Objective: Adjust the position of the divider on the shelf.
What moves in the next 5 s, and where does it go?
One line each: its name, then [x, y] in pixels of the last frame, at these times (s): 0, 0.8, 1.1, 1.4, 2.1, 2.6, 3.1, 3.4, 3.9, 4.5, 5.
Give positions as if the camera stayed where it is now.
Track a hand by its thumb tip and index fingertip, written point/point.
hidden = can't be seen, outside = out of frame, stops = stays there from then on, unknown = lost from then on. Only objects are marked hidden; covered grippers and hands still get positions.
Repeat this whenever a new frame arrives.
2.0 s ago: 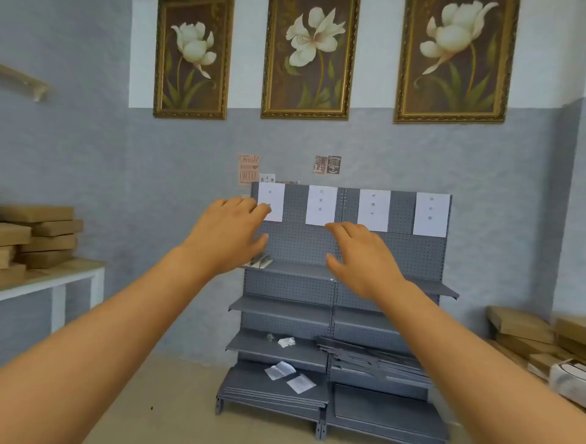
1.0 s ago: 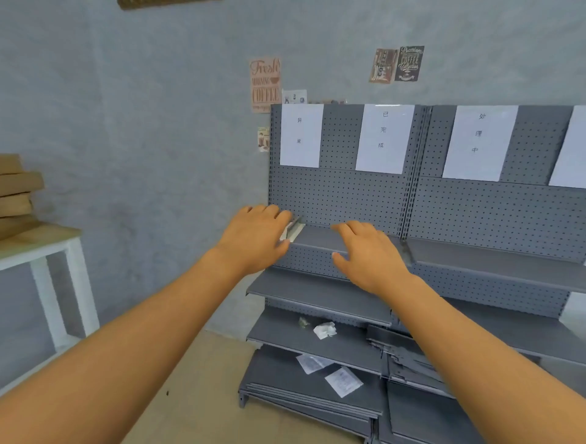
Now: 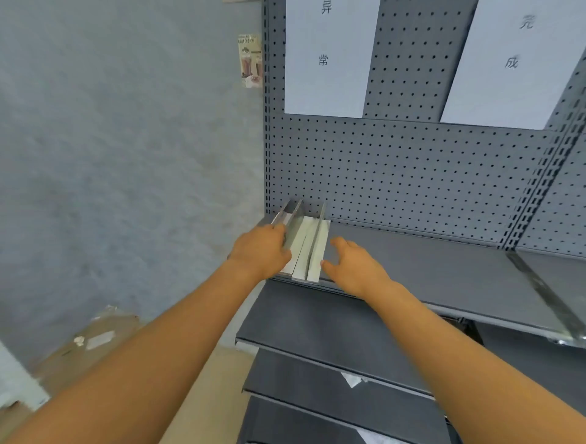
clear shelf divider with cream base: [317, 245] [316, 238] [329, 239] [362, 232] outside outside outside outside outside outside outside
clear shelf divider with cream base: [298, 235] [295, 233] [303, 232] [323, 224] [479, 253] [549, 249] [582, 258] outside outside outside [547, 287]
left hand: [286, 246]/[280, 234] [282, 247]/[283, 239] [288, 233]/[291, 232] [306, 228]/[306, 227] [487, 260]/[474, 259] [563, 251]/[554, 257] outside outside outside outside outside
right hand: [323, 259]/[333, 239] [316, 257]/[320, 250] [340, 245]/[343, 247] [377, 240]/[380, 241] outside outside outside outside outside outside outside

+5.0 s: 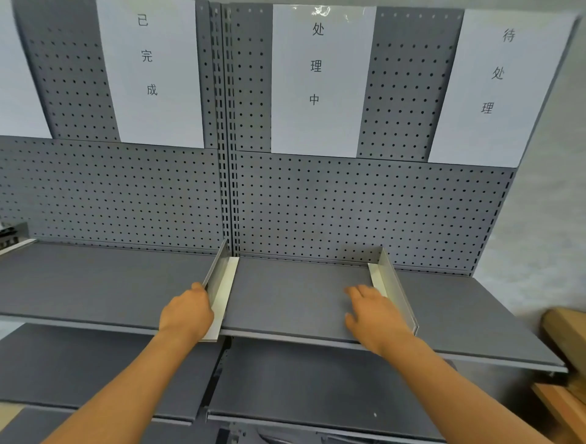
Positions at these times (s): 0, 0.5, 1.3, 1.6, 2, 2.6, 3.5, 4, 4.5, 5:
clear shelf divider with cream base: [220, 287] [216, 283] [202, 287] stops
clear shelf divider with cream base: [15, 239] [15, 239] [15, 239] [15, 239] [15, 239] [15, 239] outside [52, 255] [86, 280] [87, 276]
left hand: [196, 300]/[195, 300] [193, 295]/[195, 293] [175, 293]/[162, 301] [80, 307]/[79, 288] outside outside outside outside outside outside
right hand: [349, 308]/[346, 285] [298, 320]/[295, 292] [284, 318]/[284, 296] [188, 295]/[192, 274] [41, 298]/[62, 276] outside outside outside [33, 307]/[55, 292] [42, 309]/[67, 288]

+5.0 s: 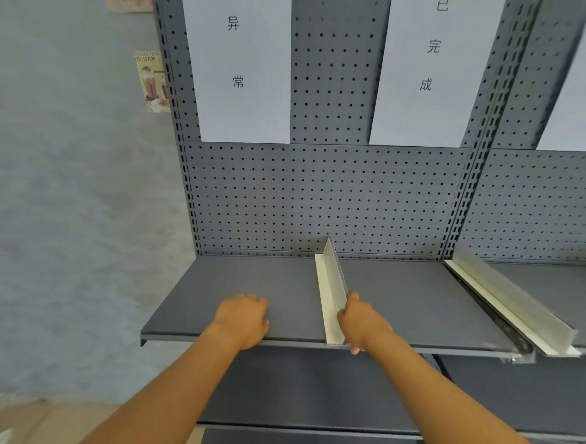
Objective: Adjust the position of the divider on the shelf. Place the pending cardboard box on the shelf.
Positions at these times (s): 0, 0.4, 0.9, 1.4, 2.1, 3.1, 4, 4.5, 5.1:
left hand: [266, 316]/[259, 305] [256, 318]/[250, 308] [257, 321]/[252, 311] [250, 312]/[247, 305] outside unknown
right hand: [350, 333]/[351, 308] [352, 337]/[355, 311] [350, 320]/[350, 305] [330, 294]/[346, 279] [66, 404]/[53, 354] unknown

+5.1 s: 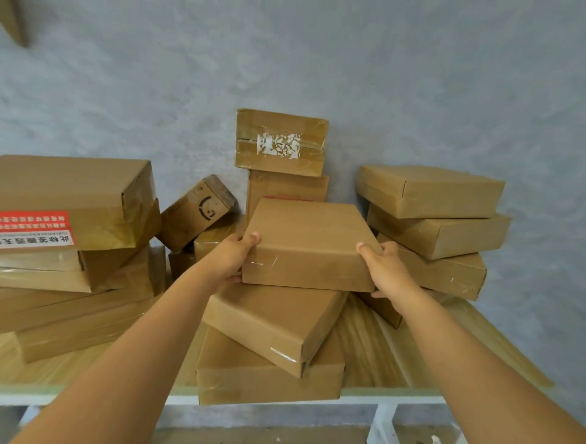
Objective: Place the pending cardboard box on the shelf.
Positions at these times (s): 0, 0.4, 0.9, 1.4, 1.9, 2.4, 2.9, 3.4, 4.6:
cardboard box with red-bordered pending sticker: [309, 244] [314, 232] [309, 146] [268, 123] [275, 141] [307, 138] [322, 119] [292, 187] [342, 211]
left hand: [258, 228]/[251, 235] [253, 235]/[246, 229] [262, 187]/[249, 168] [279, 128]/[242, 158] [199, 120]/[218, 142] [198, 129]/[236, 147] [238, 132]/[280, 164] [280, 156]/[278, 99] [281, 150]/[302, 179]
right hand: [361, 243]/[374, 249] [358, 239]/[371, 246] [324, 176]/[390, 168] [238, 216]/[274, 146] [335, 185]/[365, 158] [380, 135]/[365, 162] [371, 156]/[352, 180] [346, 195]/[403, 120] [453, 185]/[414, 202]

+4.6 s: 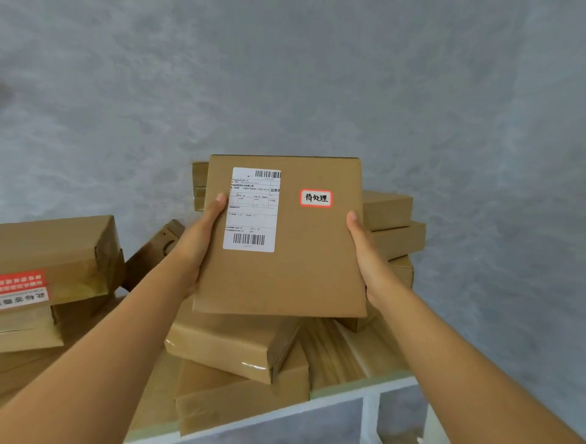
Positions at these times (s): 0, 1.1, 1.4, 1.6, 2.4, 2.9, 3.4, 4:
cardboard box with red-bordered pending sticker: [284, 236] outside hidden hidden hidden hidden hidden hidden

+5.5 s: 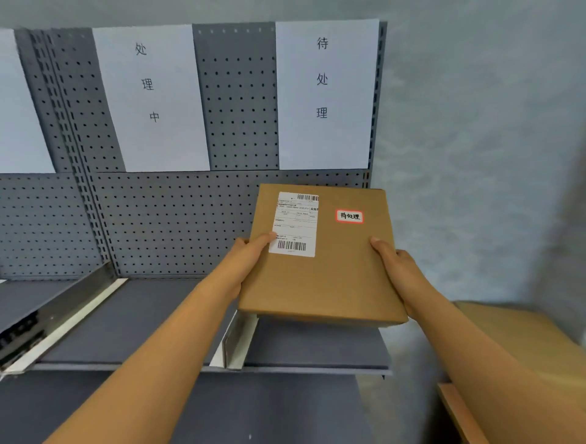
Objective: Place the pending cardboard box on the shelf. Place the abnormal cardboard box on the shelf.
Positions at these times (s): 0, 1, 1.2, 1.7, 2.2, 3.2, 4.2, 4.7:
cardboard box with red-bordered pending sticker: [322, 254] [299, 314] [300, 314] [308, 299] [308, 299] hidden hidden hidden
left hand: [278, 229]/[265, 243] [283, 268]/[281, 283] [282, 267]/[273, 279] [261, 257]/[249, 242] outside unknown
right hand: [370, 237]/[370, 253] [349, 272]/[356, 286] [351, 274]/[355, 286] [277, 273]/[277, 254] outside unknown

